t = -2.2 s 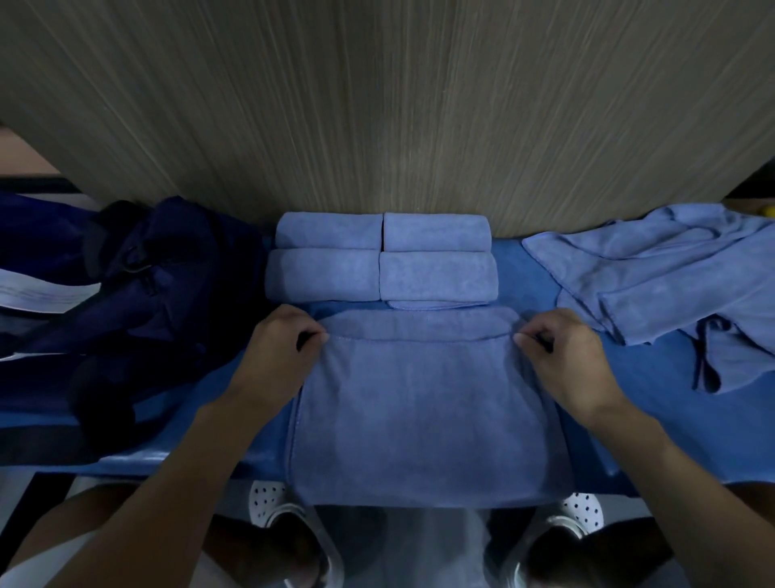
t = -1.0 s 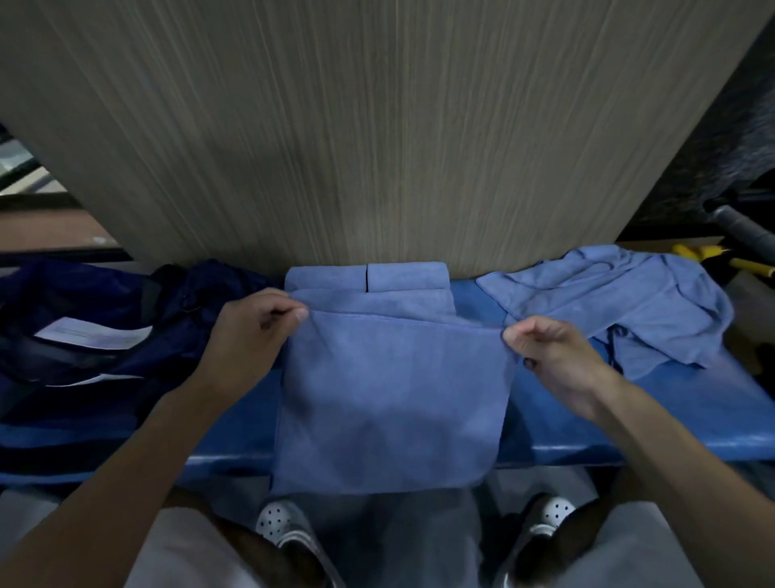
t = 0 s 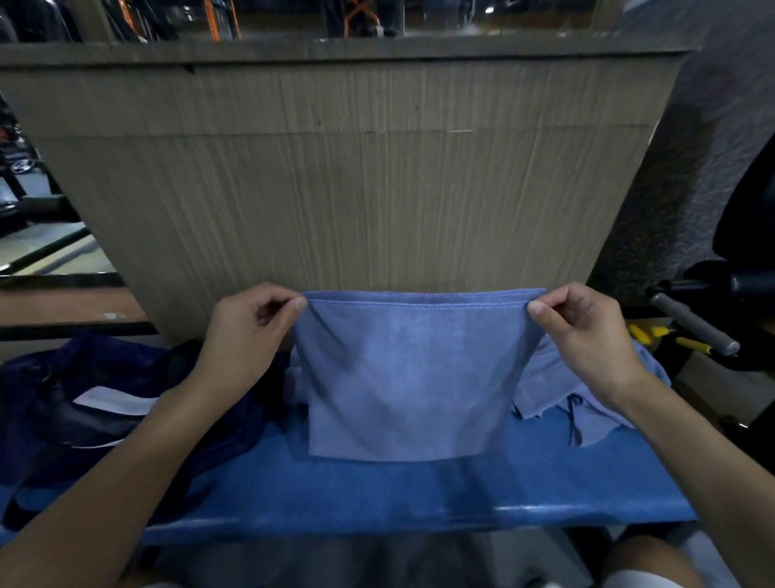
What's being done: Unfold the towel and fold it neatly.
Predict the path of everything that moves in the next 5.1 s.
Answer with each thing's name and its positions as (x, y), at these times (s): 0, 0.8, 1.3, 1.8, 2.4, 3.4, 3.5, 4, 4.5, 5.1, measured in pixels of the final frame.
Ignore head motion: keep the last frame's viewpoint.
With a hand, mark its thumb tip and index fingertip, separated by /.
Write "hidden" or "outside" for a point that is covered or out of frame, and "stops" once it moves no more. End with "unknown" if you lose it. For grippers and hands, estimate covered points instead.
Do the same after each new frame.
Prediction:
blue towel: (412, 376) (426, 356) (430, 373) (426, 364) (422, 363) (419, 357) (413, 334) (405, 475) (405, 500) (403, 477)
left hand: (299, 301)/(308, 304) (305, 286)/(322, 283) (313, 285)/(322, 281) (318, 284)/(326, 278) (299, 279)/(313, 272) (297, 278)/(306, 278) (291, 264)/(300, 257) (292, 482)/(293, 476) (294, 481)/(296, 480) (319, 432)/(321, 432)
right hand: (529, 303)/(532, 311) (543, 286)/(547, 294) (549, 286)/(555, 292) (549, 302)/(557, 302) (552, 291)/(551, 285) (546, 278)/(547, 283) (546, 264)/(546, 267) (528, 495)/(530, 493) (514, 481)/(516, 487) (485, 431)/(483, 435)

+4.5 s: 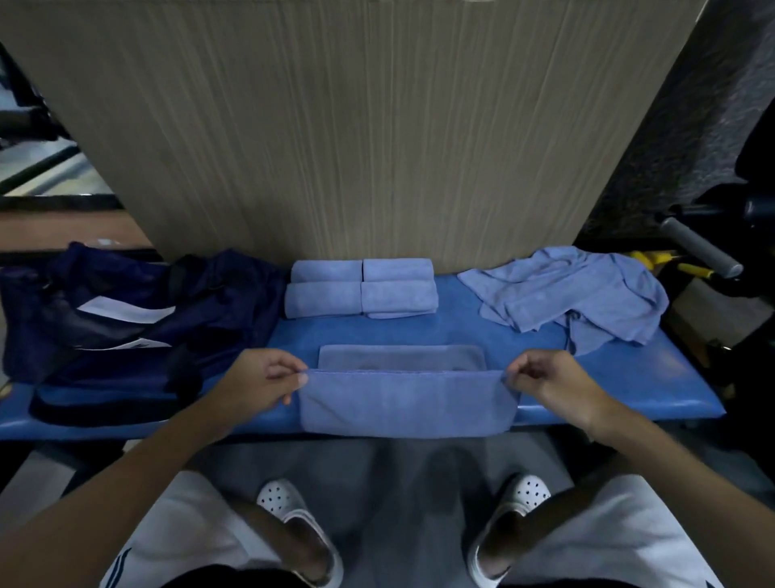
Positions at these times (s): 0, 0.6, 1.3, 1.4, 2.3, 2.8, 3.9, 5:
blue towel: (406, 395) (403, 381) (403, 381) (402, 381) (404, 372) (408, 376) (396, 375) (404, 388)
left hand: (301, 379)/(302, 378) (322, 342)/(325, 341) (323, 340)/(322, 338) (329, 336)/(331, 330) (382, 362)/(383, 334) (384, 367)/(383, 337) (362, 364)/(355, 337) (396, 377)/(399, 346)
right hand: (509, 380)/(510, 384) (483, 343)/(480, 346) (472, 344)/(476, 346) (476, 342)/(480, 342) (420, 353)/(429, 334) (442, 364)/(448, 343) (427, 368)/(433, 348) (426, 384)/(437, 370)

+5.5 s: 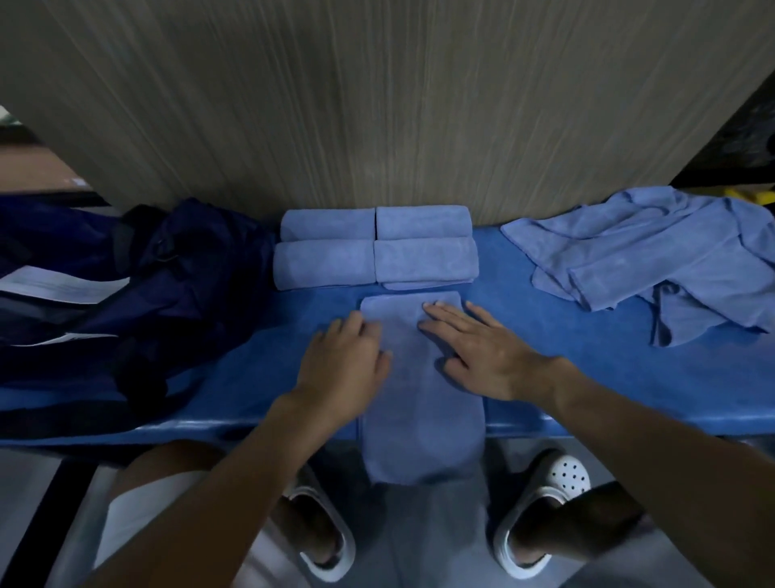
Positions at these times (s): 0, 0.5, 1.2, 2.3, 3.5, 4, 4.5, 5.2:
blue towel: (419, 388) (419, 382) (422, 378) (426, 386) (424, 388) (423, 386) (423, 362) (423, 366)
left hand: (387, 348)/(371, 340) (386, 325)/(366, 314) (373, 314)/(361, 324) (372, 349)/(383, 345) (394, 354)/(374, 355) (387, 361)/(377, 333) (371, 336)/(389, 314) (392, 344)/(392, 315)
right hand: (442, 357)/(419, 318) (437, 321)/(461, 312) (456, 320)/(462, 312) (473, 339)/(461, 323) (453, 347)/(468, 346) (452, 360)/(466, 336) (473, 334)/(460, 315) (458, 340)/(463, 319)

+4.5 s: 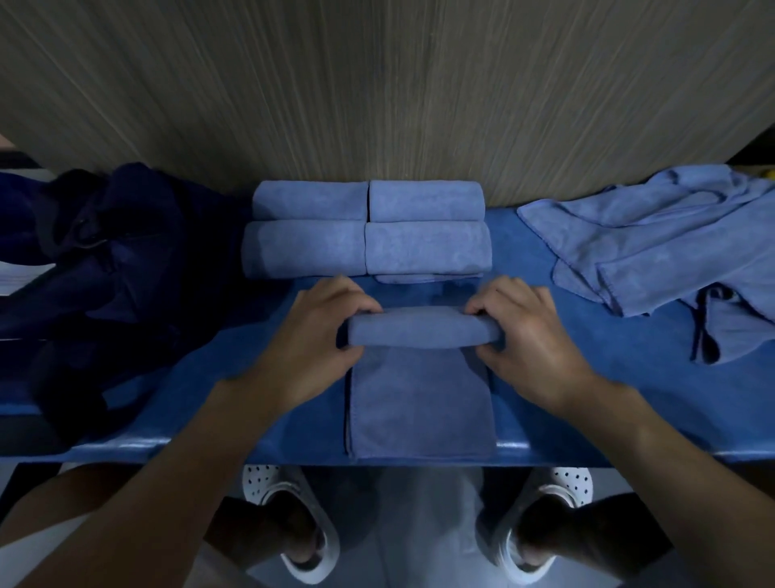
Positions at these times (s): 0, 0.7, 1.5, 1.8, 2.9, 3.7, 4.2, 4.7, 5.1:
blue towel: (421, 376) (420, 380) (424, 351) (421, 361) (338, 204) (334, 215) (341, 213) (282, 207) (282, 207)
blue towel with Yoga Fitness print: (654, 240) (654, 240) (654, 240) (654, 240) (654, 240) (654, 240) (654, 240) (654, 240) (660, 260)
left hand: (359, 341)/(381, 316) (384, 357)/(385, 319) (385, 393)/(381, 351) (396, 386)/(380, 360) (288, 193)/(259, 164) (311, 213)/(305, 190) (323, 205)/(308, 189) (626, 212)/(616, 206) (732, 203)/(694, 198)
right hand: (482, 341)/(468, 319) (465, 351)/(472, 324) (467, 386)/(481, 348) (462, 370)/(477, 318) (343, 176)/(367, 191) (338, 192)/(368, 183) (350, 209)/(361, 177) (741, 237)/(746, 218) (750, 261)/(746, 253)

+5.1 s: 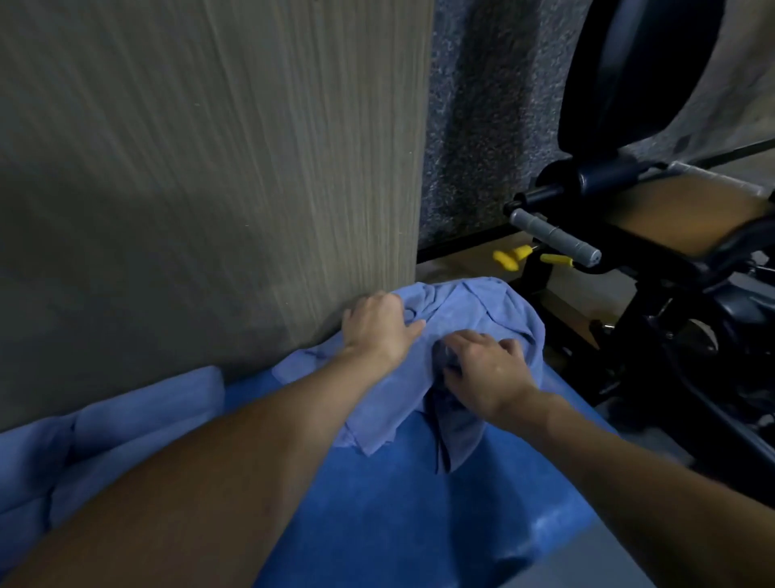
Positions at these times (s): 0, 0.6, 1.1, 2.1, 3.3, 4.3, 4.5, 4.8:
blue towel with Yoga Fitness print: (409, 370) (392, 350) (388, 420) (360, 419) outside outside outside outside
left hand: (421, 317)/(400, 318) (345, 295)/(333, 314) (284, 448)/(262, 479) (243, 387)/(249, 382) outside unknown
right hand: (447, 361)/(446, 354) (449, 334)/(459, 333) (456, 474)/(479, 484) (478, 400)/(501, 425) (209, 224)/(181, 220) outside (46, 192)/(2, 171) (32, 147)/(24, 148)

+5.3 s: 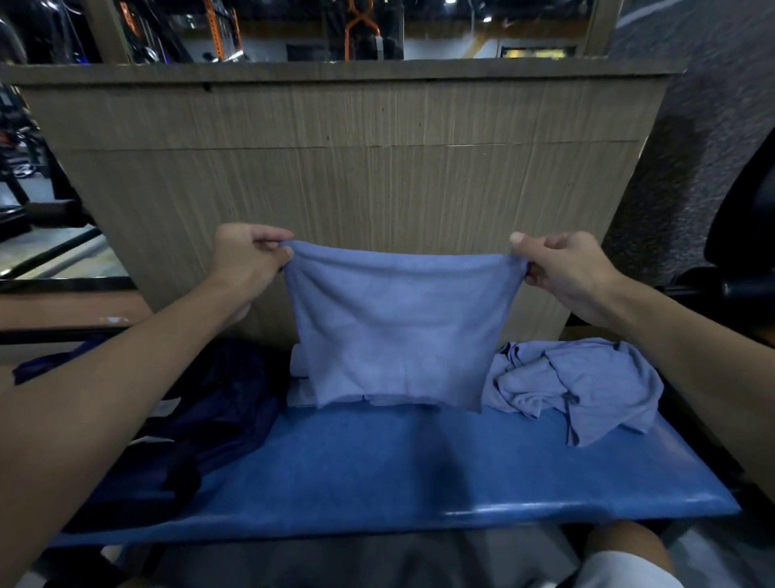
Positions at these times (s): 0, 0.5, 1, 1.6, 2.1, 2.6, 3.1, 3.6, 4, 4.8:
blue towel with Yoga Fitness print: (400, 327) (398, 342) (411, 350) (409, 323) (408, 451) (410, 480) (410, 480) (410, 480) (410, 479) (410, 486)
left hand: (288, 249)/(289, 231) (288, 260)/(289, 250) (297, 280)/(302, 282) (290, 253)/(297, 255) (303, 453)/(306, 460) (332, 468)/(338, 471) (333, 433)/(336, 437) (342, 418)/(336, 419) (334, 428)/(318, 442) (336, 439)/(334, 443)
right hand: (508, 243)/(517, 262) (510, 284)/(510, 273) (522, 289)/(528, 292) (520, 257)/(519, 260) (517, 458)/(522, 463) (497, 475)/(481, 475) (483, 430)/(478, 428) (471, 420)/(483, 428) (471, 422)/(489, 435) (468, 432)/(475, 437)

